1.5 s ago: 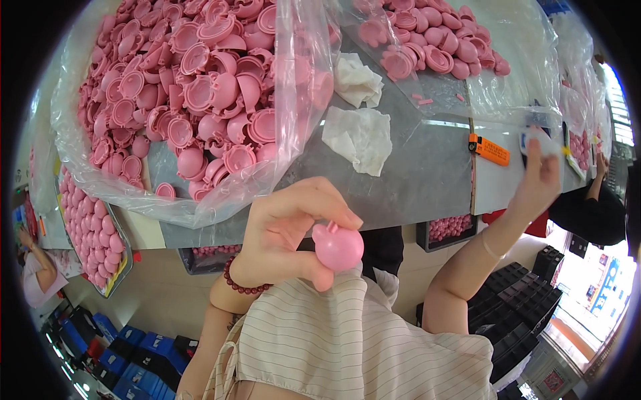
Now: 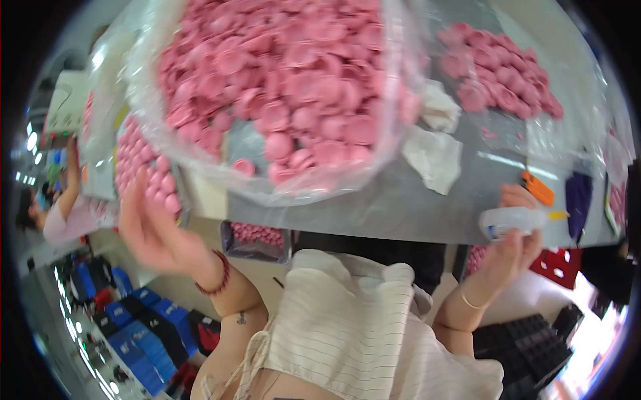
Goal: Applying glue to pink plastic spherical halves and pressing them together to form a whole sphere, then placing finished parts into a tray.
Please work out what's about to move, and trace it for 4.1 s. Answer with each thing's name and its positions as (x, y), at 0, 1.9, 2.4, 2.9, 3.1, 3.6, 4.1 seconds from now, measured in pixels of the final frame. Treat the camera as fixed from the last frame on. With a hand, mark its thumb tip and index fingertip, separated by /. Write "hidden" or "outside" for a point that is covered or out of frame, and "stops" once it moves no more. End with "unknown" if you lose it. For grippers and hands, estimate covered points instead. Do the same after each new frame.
glue bottle with yellow nozzle: (515, 221) hidden hidden (436, 234) (435, 232) (430, 226) (436, 232)
orange lighter: (538, 188) (455, 168) (453, 167) (452, 167) (498, 169) (551, 191) (539, 204)
right hand: (512, 229)/(516, 194) (469, 169)/(470, 181) (468, 167)/(469, 179) (465, 166)/(467, 179) (500, 173)/(498, 171) (545, 181)/(557, 177) (514, 225)/(529, 199)

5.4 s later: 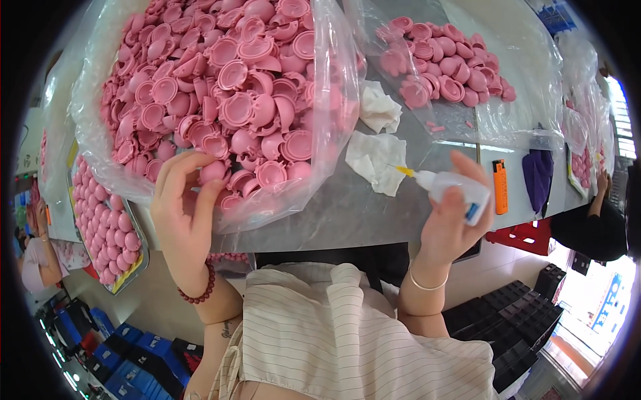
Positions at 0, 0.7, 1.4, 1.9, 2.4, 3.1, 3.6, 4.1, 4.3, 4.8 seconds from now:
glue bottle with yellow nozzle: (456, 193) (446, 201) (378, 241) (412, 255) (479, 268) (471, 273) (473, 272) (465, 272) (501, 261) (532, 181)
pink plastic half shell: (212, 173) (257, 236) (325, 239) (366, 241) (384, 234) (385, 239) (383, 240) (376, 235) (374, 233) (370, 247)
left hand: (221, 180)/(210, 161) (224, 212)/(245, 206) (336, 251)/(344, 182) (363, 250)/(361, 220) (378, 266)/(376, 198) (373, 263)/(372, 206) (367, 265)/(379, 216) (365, 252)/(373, 218) (363, 246)/(371, 220) (348, 256)/(364, 216)
right hand: (463, 182)/(459, 155) (463, 215)/(442, 173) (396, 271)/(408, 227) (428, 274)/(428, 229) (500, 305)/(493, 237) (487, 324)/(449, 255) (483, 326)/(458, 247) (470, 316)/(447, 247) (516, 302)/(522, 226) (532, 184)/(552, 184)

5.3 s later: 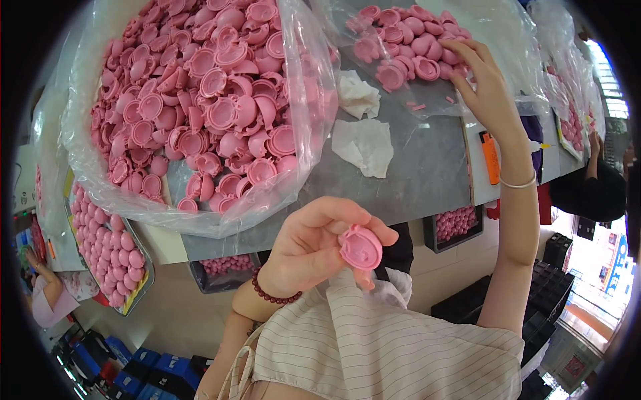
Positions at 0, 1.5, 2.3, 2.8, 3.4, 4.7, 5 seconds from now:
glue bottle with yellow nozzle: (534, 146) (534, 146) (534, 146) (534, 146) (489, 168) (454, 172) (480, 202)
pink plastic half shell: (361, 248) (377, 223) (388, 210) (380, 226) (361, 234) hidden hidden
pink plastic half shell: (452, 56) (388, 224) (385, 226) (379, 239) (362, 242) hidden hidden
pink plastic half shell: hidden hidden hidden hidden hidden (152, 184) (253, 224)
left hand: (340, 256)/(351, 214) (372, 240)/(376, 201) (387, 255)/(388, 197) (384, 269)/(376, 223) (348, 283)/(378, 214) (155, 191)/(147, 183) (238, 233)/(249, 224)
right hand: (453, 67)/(446, 43) (383, 233)/(397, 212) (390, 242)/(398, 240) (540, 177)/(550, 174) (491, 167)/(483, 141) (455, 169)/(444, 146) (498, 220)/(466, 179)

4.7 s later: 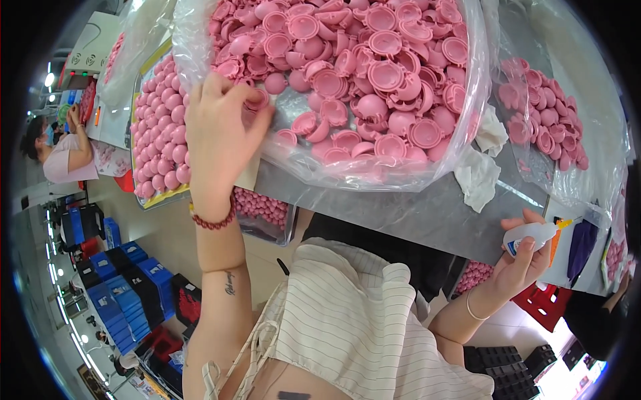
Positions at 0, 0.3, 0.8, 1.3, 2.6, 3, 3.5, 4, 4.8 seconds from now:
glue bottle with yellow nozzle: (529, 237) (538, 273) (528, 290) (511, 312) (507, 311) (584, 253) (584, 229) stops
pink plastic half shell: (256, 99) (383, 190) (461, 251) (460, 243) (457, 238) (453, 235) (447, 241) (450, 244) (463, 236)
pink plastic half shell: hidden hidden hidden hidden hidden hidden hidden (488, 216) (452, 247)
left hand: (255, 108)/(252, 95) (364, 191)/(375, 188) (446, 276)/(467, 244) (443, 259)/(464, 220) (443, 257)/(459, 219) (438, 256)/(456, 205) (429, 265)/(446, 212) (432, 267)/(451, 219) (444, 285)/(470, 222)
right hand: (532, 235)/(529, 211) (543, 295)/(535, 248) (535, 304)/(547, 265) (485, 348)/(515, 274) (503, 354)/(519, 271) (585, 258)/(596, 251) (555, 163)/(569, 143) (486, 235)/(498, 210) (450, 265)/(466, 258)

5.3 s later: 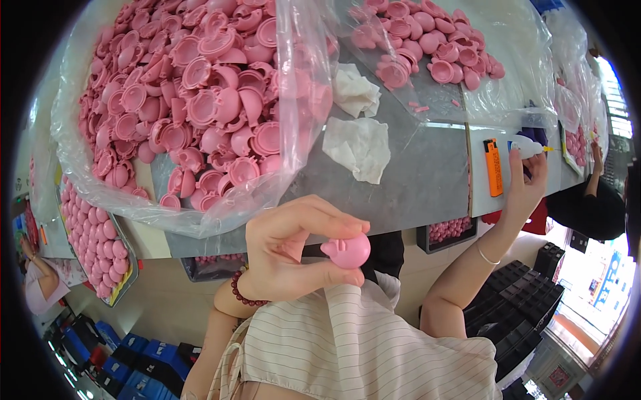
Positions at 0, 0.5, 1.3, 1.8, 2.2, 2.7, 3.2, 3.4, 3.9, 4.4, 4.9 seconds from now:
glue bottle with yellow nozzle: (525, 148) (534, 170) (505, 223) (440, 241) (449, 250) (504, 235) (493, 265) (476, 267) (464, 270) (461, 262) (446, 276)
pink plastic half shell: (350, 242) (89, 238) hidden hidden hidden hidden hidden hidden hidden hidden hidden
pink plastic half shell: (348, 255) (91, 243) hidden hidden hidden hidden hidden hidden hidden hidden hidden
pink plastic half shell: (169, 202) (169, 202) (145, 184) (371, 244) (378, 238) (357, 237) (369, 222) (375, 225) (375, 230) (375, 232) (359, 217)
left hand: (360, 282)/(356, 232) (93, 234)/(83, 228) (135, 183)/(131, 184) (358, 244)/(383, 230) (359, 257)/(382, 227) (353, 238)/(360, 219) (362, 247)/(380, 193) (361, 250)/(373, 191) (362, 256)/(369, 209) (372, 267)/(364, 212) (355, 242)/(347, 202)
right hand: (521, 149)/(533, 145) (533, 170)/(532, 153) (504, 231)/(509, 192) (439, 265)/(418, 219) (438, 278)/(418, 237) (512, 260)/(519, 198) (507, 324)/(492, 246) (493, 330)/(475, 234) (471, 330)/(447, 238) (459, 323)/(453, 240) (454, 322)/(431, 242)

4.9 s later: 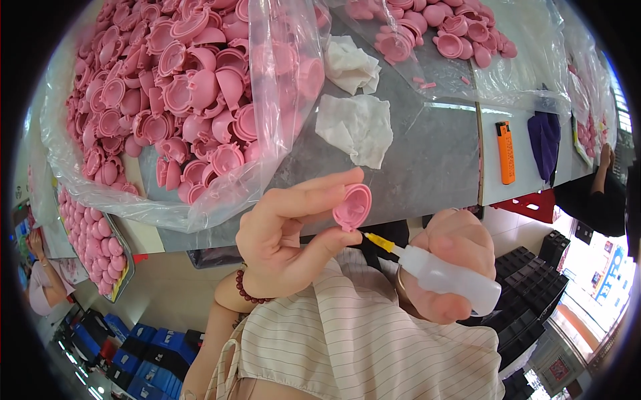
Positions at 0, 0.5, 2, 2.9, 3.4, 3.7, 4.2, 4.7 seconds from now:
glue bottle with yellow nozzle: (451, 279) (540, 140) stops
pink plastic half shell: (353, 207) (355, 227) (353, 210) (355, 235) (360, 218) (355, 227) (361, 231) (354, 231)
pink plastic half shell: hidden hidden hidden (371, 238) (367, 234) (370, 234) (374, 234) (354, 244)
left hand: (350, 235)/(338, 191) (346, 257)/(346, 190) (352, 240)/(335, 183) (359, 255)/(352, 217) (362, 269)/(366, 206) (352, 255)/(360, 205) (358, 252)/(367, 208) (360, 272)/(359, 223)
right hand: (457, 329)/(434, 237) (534, 143)/(554, 141) (386, 200)/(386, 175) (371, 255)/(382, 214) (365, 257)/(387, 221) (363, 246)/(385, 209) (365, 243)/(386, 211) (419, 221)/(433, 221)

